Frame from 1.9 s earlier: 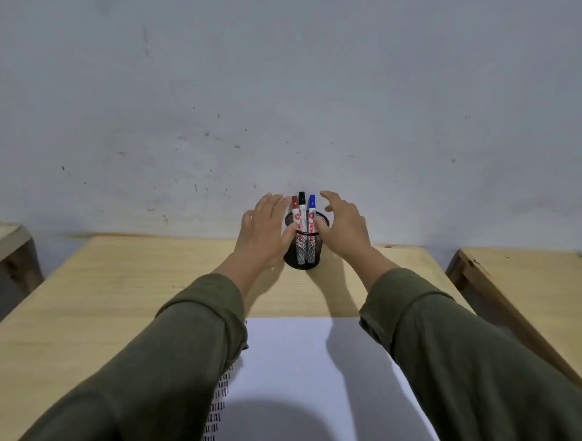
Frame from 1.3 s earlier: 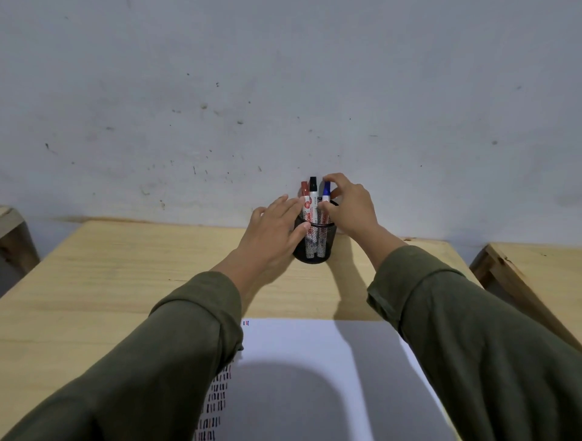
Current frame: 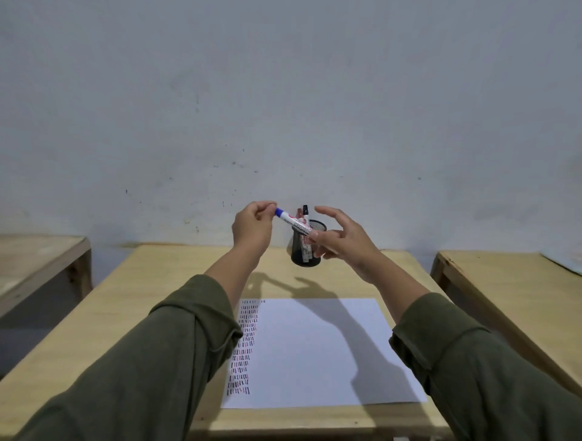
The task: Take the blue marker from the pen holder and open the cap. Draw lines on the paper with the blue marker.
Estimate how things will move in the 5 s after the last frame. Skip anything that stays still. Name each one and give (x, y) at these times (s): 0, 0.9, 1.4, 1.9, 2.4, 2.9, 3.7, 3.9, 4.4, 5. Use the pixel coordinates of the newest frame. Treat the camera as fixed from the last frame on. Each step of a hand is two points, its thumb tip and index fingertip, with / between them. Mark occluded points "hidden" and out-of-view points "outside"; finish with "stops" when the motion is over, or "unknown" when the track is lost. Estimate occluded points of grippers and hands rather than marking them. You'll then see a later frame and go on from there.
blue marker: (299, 226) (328, 219) (313, 221) (306, 249) (300, 274) (305, 286) (294, 287) stops
blue marker cap: (279, 213) (293, 207) (276, 212) (248, 255) (233, 296) (234, 303) stops
left hand: (271, 205)/(277, 204) (288, 204)/(297, 195) (273, 198)/(276, 212) (247, 241)/(249, 241) (239, 295)/(235, 291) (248, 321)/(225, 290) (248, 322)/(225, 287) (249, 322)/(224, 287) (249, 323)/(224, 287) (246, 317)/(227, 287)
right hand: (310, 233)/(312, 210) (323, 208)/(311, 208) (308, 211)/(295, 212) (292, 246)/(289, 242) (283, 279)/(280, 273) (288, 284)/(287, 287) (279, 288)/(276, 290) stops

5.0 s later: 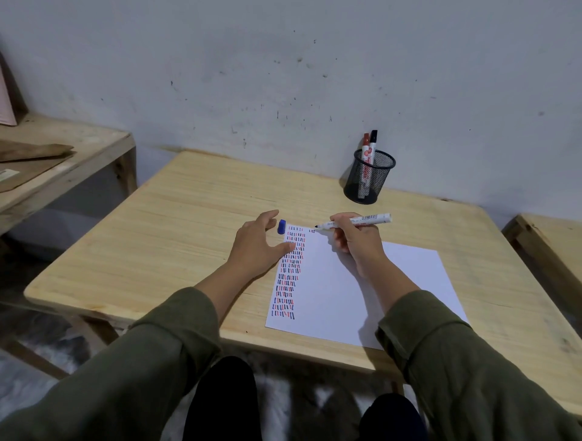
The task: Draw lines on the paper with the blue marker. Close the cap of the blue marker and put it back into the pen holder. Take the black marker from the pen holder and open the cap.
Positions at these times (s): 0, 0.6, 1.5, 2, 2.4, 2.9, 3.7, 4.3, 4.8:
blue marker: (354, 222) (383, 202) (418, 168) (395, 157) (412, 151) (403, 130) (379, 163) (375, 166) (375, 166)
black marker: (369, 164) (369, 164) (369, 164) (369, 164) (369, 164) (369, 164) (369, 164) (378, 162) (402, 126)
blue marker cap: (282, 226) (305, 198) (365, 159) (360, 143) (410, 111) (421, 104) (381, 138) stops
black marker cap: (374, 136) (374, 136) (374, 136) (374, 136) (374, 136) (374, 136) (374, 136) (383, 137) (401, 86)
left hand: (294, 244)/(275, 209) (302, 189)/(305, 188) (366, 150)/(367, 157) (352, 139)/(359, 136) (380, 131)/(366, 129) (376, 147)/(359, 133) (371, 155)/(362, 144) (372, 156)/(359, 145) (386, 88)/(387, 84)
right hand: (334, 220)/(331, 222) (362, 194)/(355, 193) (394, 155)/(379, 154) (418, 149)/(385, 144) (407, 153)/(418, 121) (394, 137)/(420, 93) (376, 155)/(374, 127) (378, 147)/(387, 127) (402, 98)/(421, 78)

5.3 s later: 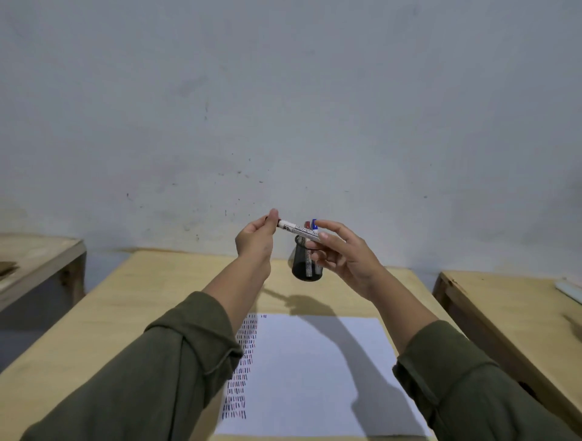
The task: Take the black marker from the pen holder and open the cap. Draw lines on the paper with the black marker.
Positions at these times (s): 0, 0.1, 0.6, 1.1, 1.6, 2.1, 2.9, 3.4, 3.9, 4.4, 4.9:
black marker: (303, 232) (313, 235) (330, 233) (323, 242) (313, 270) (300, 292) (304, 308) (302, 301) stops
black marker cap: (275, 222) (278, 226) (291, 221) (285, 232) (236, 281) (226, 310) (230, 317) stops
left hand: (280, 208)/(277, 217) (284, 211)/(279, 224) (289, 219)/(296, 209) (282, 225)/(286, 225) (236, 268)/(236, 271) (233, 311)/(228, 309) (254, 350)/(242, 326) (255, 350)/(242, 324) (256, 351)/(242, 328) stops
right hand: (318, 235)/(311, 224) (321, 233)/(313, 225) (324, 223)/(314, 221) (314, 231)/(304, 230) (301, 263)/(296, 261) (287, 283)/(282, 287) (289, 297)/(287, 303) (288, 301)/(285, 305) (285, 304)/(280, 304) stops

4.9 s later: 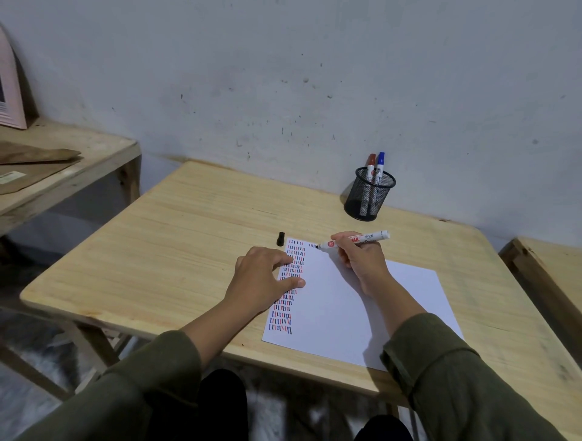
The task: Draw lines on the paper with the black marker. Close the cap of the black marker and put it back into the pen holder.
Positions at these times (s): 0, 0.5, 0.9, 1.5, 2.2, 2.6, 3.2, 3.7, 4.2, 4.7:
black marker: (354, 240) (366, 236) (392, 222) (414, 201) (427, 199) (405, 188) (413, 145) (391, 170) (377, 184) (370, 184)
black marker cap: (281, 238) (281, 238) (306, 219) (363, 186) (380, 180) (377, 162) (429, 116) (397, 146) (383, 160) (371, 159)
left hand: (304, 277)/(291, 253) (284, 241)/(284, 219) (300, 213)/(307, 207) (357, 179)/(360, 179) (376, 174)/(375, 174) (365, 158)/(370, 151) (377, 171)/(375, 164) (373, 180)/(371, 177) (370, 180)/(369, 179) (367, 180)/(368, 178)
right hand: (335, 238)/(331, 239) (346, 233)/(343, 225) (372, 213)/(364, 211) (397, 189)/(385, 188) (406, 183)/(393, 180) (446, 168)/(388, 167) (410, 148)/(438, 103) (389, 170)/(395, 136) (377, 179)/(382, 149) (375, 175)/(372, 150)

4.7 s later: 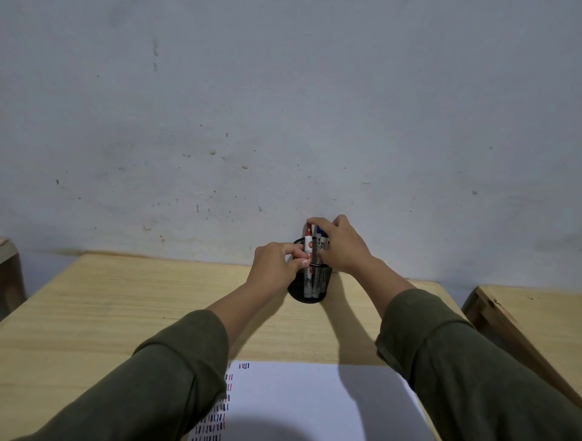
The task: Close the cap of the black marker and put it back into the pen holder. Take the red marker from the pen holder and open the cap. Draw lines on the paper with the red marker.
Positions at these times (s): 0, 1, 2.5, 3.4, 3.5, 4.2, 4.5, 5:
red marker: (308, 258) (326, 262) (329, 337) (305, 368) (304, 364) (297, 359) (293, 359) (292, 360)
red marker cap: (308, 229) (306, 216) (230, 291) (180, 391) stops
left hand: (305, 260)/(306, 255) (307, 208)/(312, 195) (229, 268)/(233, 283) (208, 412)/(179, 363) (209, 420)/(174, 361) stops
right hand: (315, 247)/(308, 217) (312, 230)/(331, 207) (315, 304)/(294, 298) (278, 361)/(273, 358) (278, 356)/(274, 358) (273, 354)/(270, 360) (269, 356)/(266, 358) (266, 355)/(266, 360)

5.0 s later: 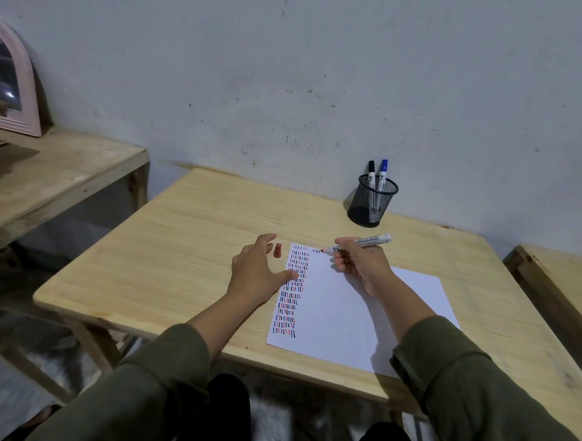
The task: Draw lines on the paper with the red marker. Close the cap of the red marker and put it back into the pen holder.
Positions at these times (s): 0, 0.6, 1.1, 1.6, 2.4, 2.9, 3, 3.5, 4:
red marker: (356, 245) (363, 244) (384, 230) (411, 203) (411, 205) (398, 191) (404, 182) (406, 157) (385, 184)
red marker cap: (277, 250) (277, 250) (304, 227) (348, 190) (368, 185) (391, 146) (407, 140) (422, 129) (391, 159)
left hand: (298, 271)/(273, 231) (291, 259)/(277, 233) (301, 216)/(305, 213) (344, 180)/(346, 182) (366, 178)/(363, 174) (374, 157)/(371, 157) (373, 159)/(369, 158) (382, 175)/(362, 161) (376, 183)/(366, 176)
right hand: (336, 242)/(335, 246) (344, 240)/(340, 241) (366, 220)/(358, 220) (388, 196)/(377, 189) (389, 189)/(381, 183) (399, 179)/(393, 173) (402, 177)/(413, 167) (407, 153)/(424, 114) (382, 181)/(387, 152)

